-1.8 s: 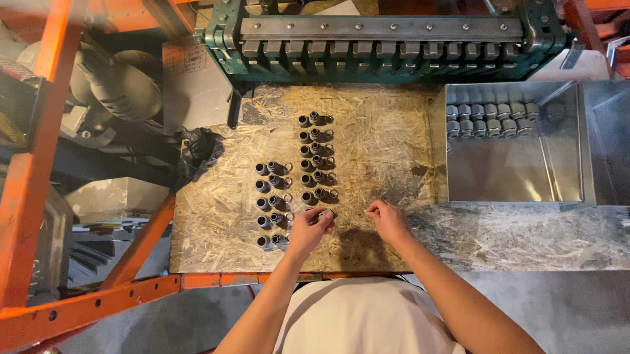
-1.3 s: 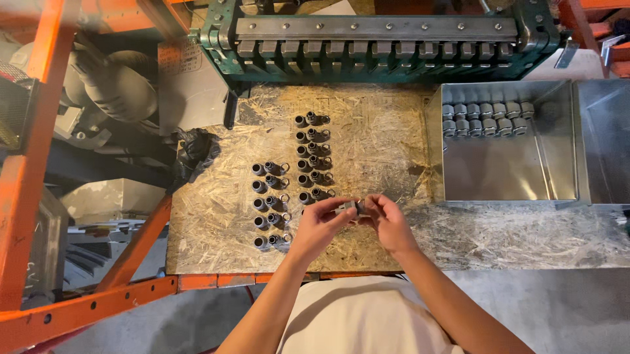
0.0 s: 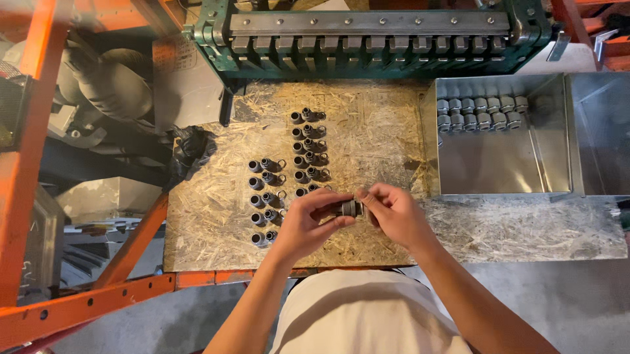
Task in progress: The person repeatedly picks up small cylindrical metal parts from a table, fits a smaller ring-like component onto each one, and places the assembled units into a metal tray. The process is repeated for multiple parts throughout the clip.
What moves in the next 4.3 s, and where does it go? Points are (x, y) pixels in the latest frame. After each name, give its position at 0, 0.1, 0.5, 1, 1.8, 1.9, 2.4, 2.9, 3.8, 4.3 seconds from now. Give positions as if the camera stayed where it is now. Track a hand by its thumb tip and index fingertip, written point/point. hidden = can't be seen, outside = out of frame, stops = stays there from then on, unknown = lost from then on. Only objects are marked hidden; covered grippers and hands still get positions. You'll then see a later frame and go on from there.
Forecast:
gray threaded fitting body: (348, 208) (347, 206) (342, 202) (341, 199) (342, 200) (341, 199) (349, 209) (367, 210) (362, 207) (366, 203)
thin metal locknut ring: (359, 208) (360, 206) (354, 202) (353, 198) (353, 199) (352, 199) (364, 205) (372, 209) (366, 206) (369, 203)
left hand: (352, 221)/(350, 197) (351, 218)/(347, 193) (348, 217)/(345, 190) (348, 211)/(344, 185) (350, 213)/(347, 187) (348, 212)/(344, 185) (356, 218)/(357, 197) (306, 217)/(301, 211) (351, 219)/(350, 194) (350, 212)/(348, 193)
right hand: (360, 192)/(363, 213) (359, 192)/(357, 198) (359, 196)/(366, 226) (377, 186)/(354, 188) (366, 198)/(362, 174) (372, 196)/(358, 181) (358, 208)/(355, 193) (367, 217)/(372, 203) (362, 215)/(362, 196) (362, 215)/(363, 193)

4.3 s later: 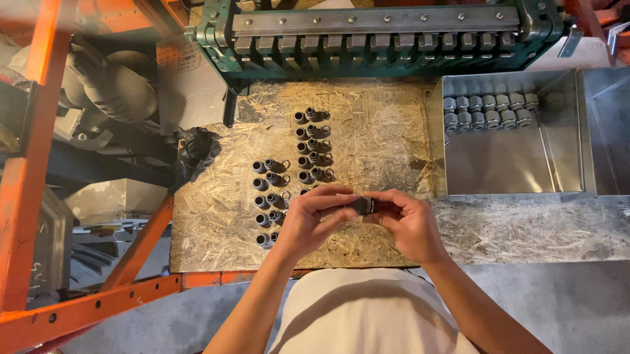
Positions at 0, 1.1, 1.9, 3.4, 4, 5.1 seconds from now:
gray threaded fitting body: (371, 206) (373, 212) (374, 205) (430, 199) hidden (453, 143)
gray domed cap nut: (360, 206) (357, 212) (359, 205) (425, 197) (475, 184) (452, 138)
left hand: (355, 215)/(352, 196) (357, 221)/(358, 202) (356, 218)/(347, 171) (423, 204)/(436, 188) (473, 194)/(472, 172) (397, 221)/(396, 221)
right hand: (366, 218)/(368, 195) (370, 223)/(371, 197) (366, 219)/(368, 196) (425, 199)/(415, 204) (457, 205)/(449, 198) (448, 139)/(454, 142)

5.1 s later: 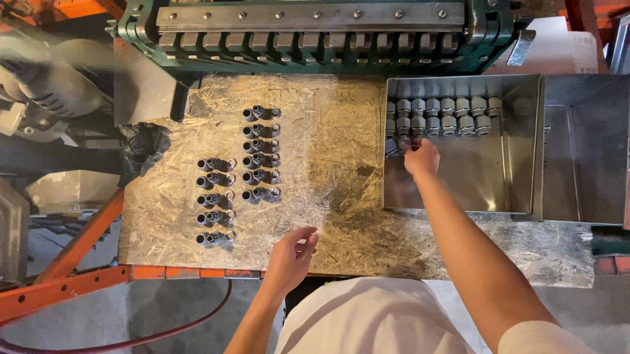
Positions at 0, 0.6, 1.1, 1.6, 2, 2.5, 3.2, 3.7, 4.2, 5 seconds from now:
gray threaded fitting body: (260, 194) (260, 194) (260, 194) (260, 194) (248, 199) (230, 208) (215, 201) (214, 211) (180, 223) (177, 221)
thin metal locknut ring: (276, 193) (276, 193) (276, 193) (276, 193) hidden hidden (223, 204) (183, 219) (203, 222) (194, 223)
left hand: (315, 237)/(319, 234) (315, 241)/(318, 237) (305, 248)/(307, 242) (255, 207)/(251, 194) (262, 195)/(266, 188) (228, 220)/(233, 201) (204, 215)/(215, 191) (191, 206)/(213, 202) (169, 244)/(181, 210) (170, 240)/(174, 210)
right hand: (403, 143)/(410, 146) (396, 150)/(408, 144) (393, 150)/(407, 154) (314, 199)/(317, 189) (283, 203)/(277, 185) (277, 206)/(279, 200) (225, 222)/(226, 194) (200, 230)/(183, 217) (210, 227)/(210, 213) (197, 221)/(200, 219)

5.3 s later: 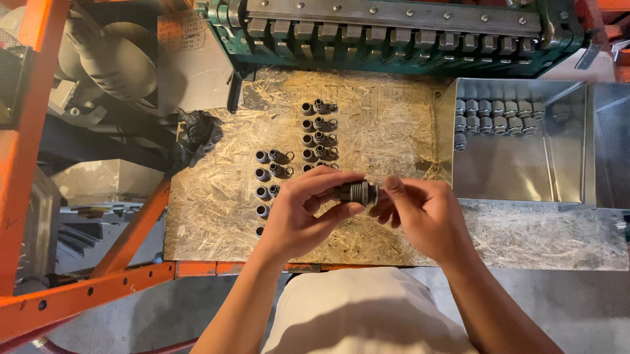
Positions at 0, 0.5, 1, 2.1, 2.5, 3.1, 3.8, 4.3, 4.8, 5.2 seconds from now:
gray threaded fitting body: (356, 193) (357, 191) (355, 188) (375, 238) (387, 231) (388, 214) (379, 220) (394, 222) (388, 210) (391, 208)
thin metal locknut ring: (375, 194) (375, 192) (369, 188) hidden hidden (393, 215) hidden hidden (394, 211) (397, 209)
gray domed cap nut: hidden hidden hidden (313, 189) (308, 184) (375, 210) (369, 219) (381, 220) (374, 209) (375, 206)
left hand: (359, 207)/(361, 178) (355, 205)/(357, 176) (356, 201)/(359, 174) (375, 247)/(381, 228) (313, 198)/(315, 186) (378, 221)/(377, 200) (370, 214)/(369, 216) (389, 237)/(391, 210) (381, 226)/(378, 194) (376, 230)/(380, 175)
right hand: (387, 179)/(377, 218) (407, 178)/(396, 149) (406, 186)/(389, 156) (383, 234)/(374, 226) (388, 234)/(387, 221) (383, 224)/(388, 203) (381, 227)/(376, 210) (406, 188)/(394, 241) (385, 221)/(384, 197) (386, 217)/(388, 193)

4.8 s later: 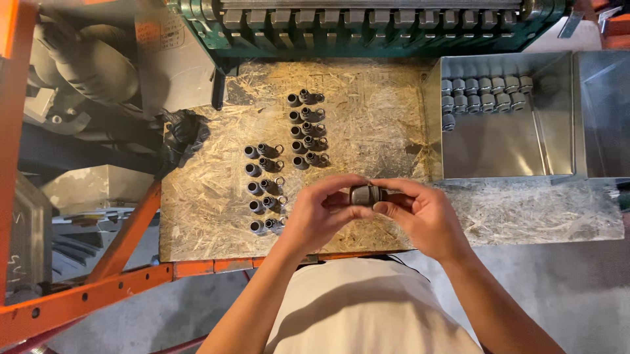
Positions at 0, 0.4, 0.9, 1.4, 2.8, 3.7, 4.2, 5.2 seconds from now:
gray threaded fitting body: (377, 195) (380, 193) (381, 194) (387, 192) (393, 199) (448, 175) (476, 139) (460, 127)
gray domed cap nut: (362, 196) (364, 192) (366, 194) (371, 190) (384, 202) (457, 179) (471, 135) (459, 119)
left hand: (370, 211)/(365, 180) (364, 215)/(364, 159) (359, 189)/(360, 181) (369, 199)/(365, 158) (382, 207)/(393, 196) (449, 190)/(449, 168) (448, 198)/(436, 183) (409, 226)/(401, 216)
right hand: (374, 206)/(372, 182) (375, 203)/(376, 178) (376, 207)/(376, 183) (385, 202)/(385, 176) (394, 196)/(380, 199) (445, 212)/(461, 168) (464, 138)/(466, 146) (463, 123)/(470, 121)

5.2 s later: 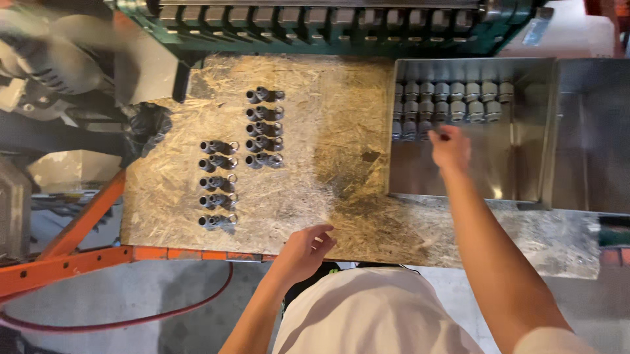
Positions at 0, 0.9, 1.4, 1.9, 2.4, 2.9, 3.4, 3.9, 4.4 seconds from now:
gray threaded fitting body: (263, 158) (229, 165) (206, 169) (216, 166) (217, 177) (190, 181) stops
thin metal locknut ring: (278, 158) hidden hidden (238, 165) (204, 182) (212, 181) (190, 182) (195, 179) (187, 182)
left hand: (331, 243)/(332, 229) (265, 163)/(264, 152) (215, 176)/(208, 164) (222, 176)/(222, 157) (221, 182)/(231, 167) (198, 198)/(204, 166) (199, 199)/(204, 167) (199, 195)/(201, 165) (192, 198)/(203, 168)
right hand: (432, 132)/(443, 130) (283, 167)/(285, 149) (281, 168)/(286, 154) (247, 179)/(252, 157) (223, 197)/(217, 175) (226, 186)/(228, 170) (215, 179)/(210, 169) (218, 171)/(226, 146) (204, 186)/(230, 134)

